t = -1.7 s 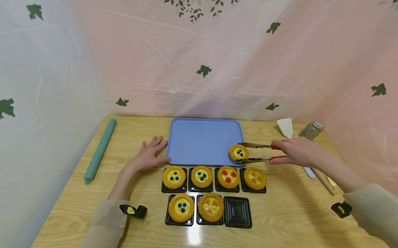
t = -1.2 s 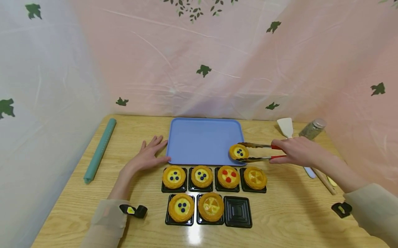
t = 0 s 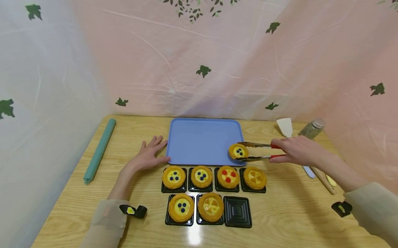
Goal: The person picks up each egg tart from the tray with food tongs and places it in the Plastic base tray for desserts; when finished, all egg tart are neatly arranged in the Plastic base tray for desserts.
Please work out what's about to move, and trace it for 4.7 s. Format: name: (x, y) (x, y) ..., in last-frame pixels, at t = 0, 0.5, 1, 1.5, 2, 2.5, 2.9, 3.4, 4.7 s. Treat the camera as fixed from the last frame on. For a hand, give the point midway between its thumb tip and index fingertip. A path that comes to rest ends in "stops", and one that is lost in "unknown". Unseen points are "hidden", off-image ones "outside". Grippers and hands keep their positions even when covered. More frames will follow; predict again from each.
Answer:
metal food tongs with red handles: (267, 152) (271, 150) (275, 159) (278, 180) (278, 196) (277, 201) stops
egg tart with three blueberries: (238, 152) (240, 150) (239, 160) (239, 183) (238, 201) (239, 207) stops
right hand: (272, 156) (276, 155) (281, 164) (282, 184) (281, 199) (281, 205) stops

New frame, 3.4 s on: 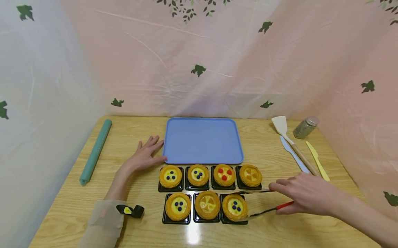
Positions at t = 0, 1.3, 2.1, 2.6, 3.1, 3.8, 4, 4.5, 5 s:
metal food tongs with red handles: (271, 200) (271, 200) (276, 172) (279, 143) (275, 139) (268, 145) (267, 146) (264, 146) (262, 149)
right hand: (274, 203) (275, 203) (280, 175) (284, 152) (277, 149) (270, 149) (269, 152) (265, 152) (263, 154)

